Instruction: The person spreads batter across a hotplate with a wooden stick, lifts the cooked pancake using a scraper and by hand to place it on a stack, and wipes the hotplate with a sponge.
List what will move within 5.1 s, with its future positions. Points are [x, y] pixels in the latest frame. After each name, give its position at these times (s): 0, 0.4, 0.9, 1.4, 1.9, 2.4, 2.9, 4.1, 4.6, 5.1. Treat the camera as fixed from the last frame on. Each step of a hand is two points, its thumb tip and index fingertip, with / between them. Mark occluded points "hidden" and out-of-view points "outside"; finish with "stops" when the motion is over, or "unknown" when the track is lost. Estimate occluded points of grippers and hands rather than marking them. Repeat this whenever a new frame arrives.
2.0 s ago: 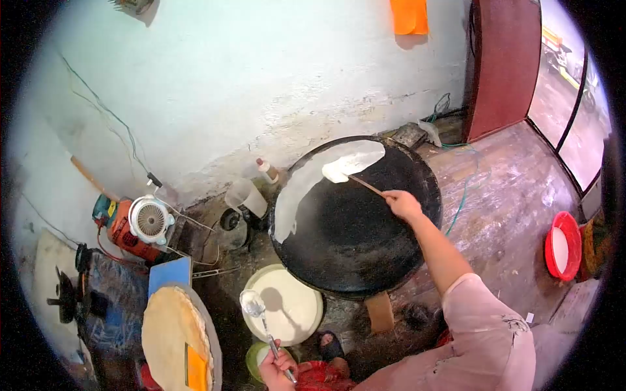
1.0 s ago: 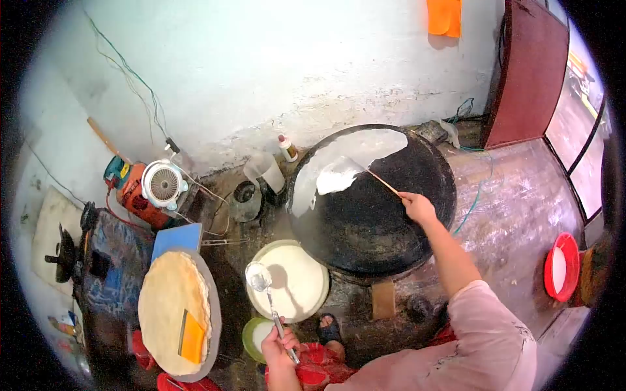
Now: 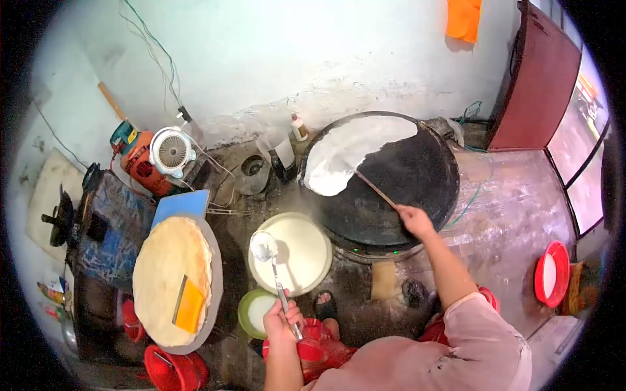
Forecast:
wooden spreading stick: [378, 192] [370, 236] [320, 220] [335, 249] [332, 245] [376, 246] [373, 256] [434, 230] [452, 220] [462, 172]
metal ladle: [276, 279] [274, 285] [269, 285] [267, 288] [271, 289] [274, 295] [279, 292] [303, 276] [308, 268] [312, 257]
left hand: [276, 299]/[286, 291] [273, 305]/[283, 298] [269, 310]/[279, 302] [268, 311]/[276, 304] [269, 312]/[278, 306] [272, 311]/[281, 305] [277, 310]/[288, 305] [297, 295]/[310, 288] [303, 285]/[316, 278] [310, 275]/[320, 267]
right hand: [404, 212]/[401, 207] [388, 273]/[389, 259] [322, 253]/[326, 227] [331, 279]/[341, 251] [338, 278]/[342, 254] [373, 288]/[379, 261] [391, 278]/[391, 261] [458, 250]/[455, 231] [475, 228]/[469, 215] [477, 187]/[470, 179]

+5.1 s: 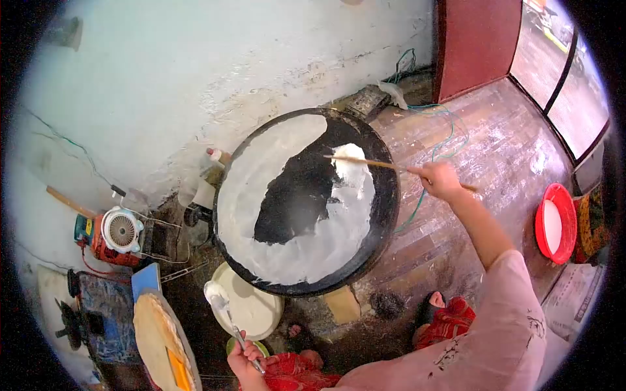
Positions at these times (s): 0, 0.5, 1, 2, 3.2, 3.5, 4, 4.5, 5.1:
wooden spreading stick: [391, 166] [364, 142] [347, 132] [361, 168] [301, 227] [296, 237] [282, 276] [323, 225] [320, 252]
metal ladle: [231, 325] [232, 322] [230, 315] [225, 335] [222, 341] stops
left hand: [235, 341]/[241, 332] [235, 338]/[241, 330] [233, 337]/[240, 327] [231, 353]/[235, 345] [228, 358]/[233, 349] stops
right hand: [419, 180]/[407, 172] [391, 156]/[379, 147] [376, 147]/[366, 136] [369, 196]/[368, 190] [325, 231]/[323, 225] [320, 240]/[318, 235] [316, 291]/[299, 279] [354, 254]/[343, 240] [357, 268]/[348, 252]

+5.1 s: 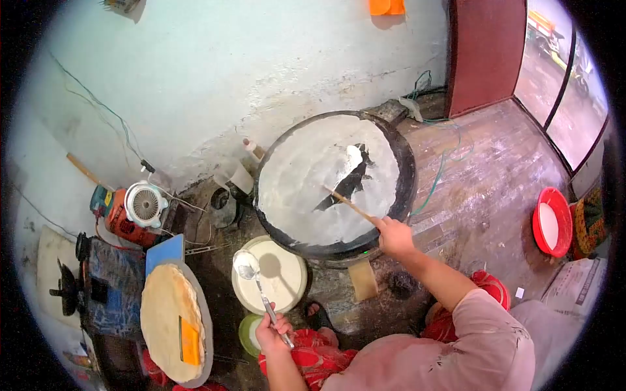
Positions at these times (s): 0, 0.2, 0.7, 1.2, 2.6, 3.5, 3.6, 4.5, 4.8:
wooden spreading stick: [359, 211] [388, 175] [392, 167] [390, 195] [347, 240] [339, 236] [322, 285] [369, 247] [355, 275]
metal ladle: [261, 292] [263, 293] [265, 291] [267, 288] [300, 268] [261, 239] [242, 252] [271, 302] [271, 302]
left hand: [264, 312]/[271, 304] [266, 313]/[273, 304] [267, 311]/[274, 303] [270, 309]/[278, 301] [303, 295]/[309, 290] [254, 284]/[270, 266] [236, 293]/[250, 276] [244, 311]/[249, 310] [247, 292]/[253, 280]
right hand: [388, 225]/[382, 212] [404, 206]/[401, 192] [416, 177]/[412, 173] [415, 202]/[410, 196] [365, 256]/[362, 247] [361, 252]/[358, 245] [341, 284]/[339, 280] [388, 267]/[387, 257] [382, 288]/[378, 275]

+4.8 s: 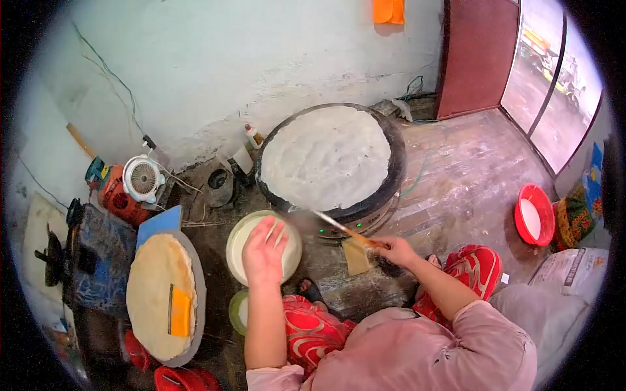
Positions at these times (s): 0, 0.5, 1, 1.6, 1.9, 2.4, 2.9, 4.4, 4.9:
wooden spreading stick: [354, 235] [389, 194] [385, 194] [360, 164] [346, 150] [345, 158] [356, 174] [297, 168] [341, 175]
left hand: [263, 228]/[267, 220] [300, 218]/[305, 217] [304, 222]/[310, 218] [304, 220]/[310, 218] [302, 221]/[309, 218] [303, 221]/[311, 218] stops
right hand: [380, 247]/[375, 235] [396, 211]/[395, 196] [395, 206]/[391, 195] [375, 175]/[372, 170] [361, 168]/[358, 163] [363, 172]/[362, 169] [378, 191]/[373, 185] [319, 184]/[317, 179] [357, 187]/[353, 181]

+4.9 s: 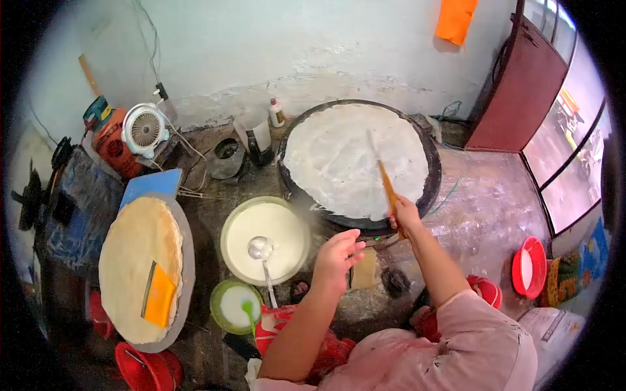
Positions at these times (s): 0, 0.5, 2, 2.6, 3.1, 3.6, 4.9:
wooden spreading stick: [387, 186] [389, 190] [290, 244] stops
orange scraper with metal blade: [158, 295] [158, 295] [158, 295] [157, 292] [281, 301] [362, 242] [390, 244]
left hand: [349, 236]/[355, 232] [359, 244]/[364, 239] [242, 255]/[244, 236] [173, 323]/[154, 305] [257, 321]/[257, 308] [304, 233]/[301, 222] [244, 290]/[238, 285]
right hand: [394, 201]/[390, 194] [407, 229]/[405, 216] [344, 304]/[345, 299] [356, 307]/[355, 302] [315, 299]/[308, 282] [370, 241]/[379, 231] [406, 243]/[404, 228]

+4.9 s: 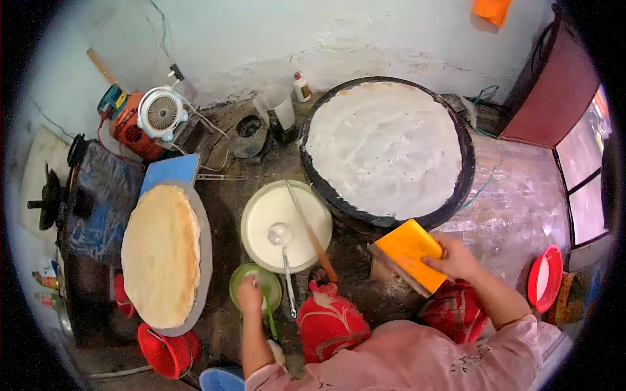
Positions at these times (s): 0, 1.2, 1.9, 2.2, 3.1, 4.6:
orange scraper with metal blade: [411, 256] [457, 97] [364, 66] [305, 108] [489, 165] [389, 235]
left hand: [260, 282]/[255, 276] [349, 223]/[346, 219] [345, 196]/[341, 201] [338, 205]/[336, 206] [351, 277]/[352, 266] [333, 199]/[339, 178]
right hand: [427, 259]/[427, 241] [463, 99]/[468, 88] [371, 66]/[363, 57] [308, 108]/[294, 103] [486, 168]/[496, 158] [396, 245]/[389, 236]

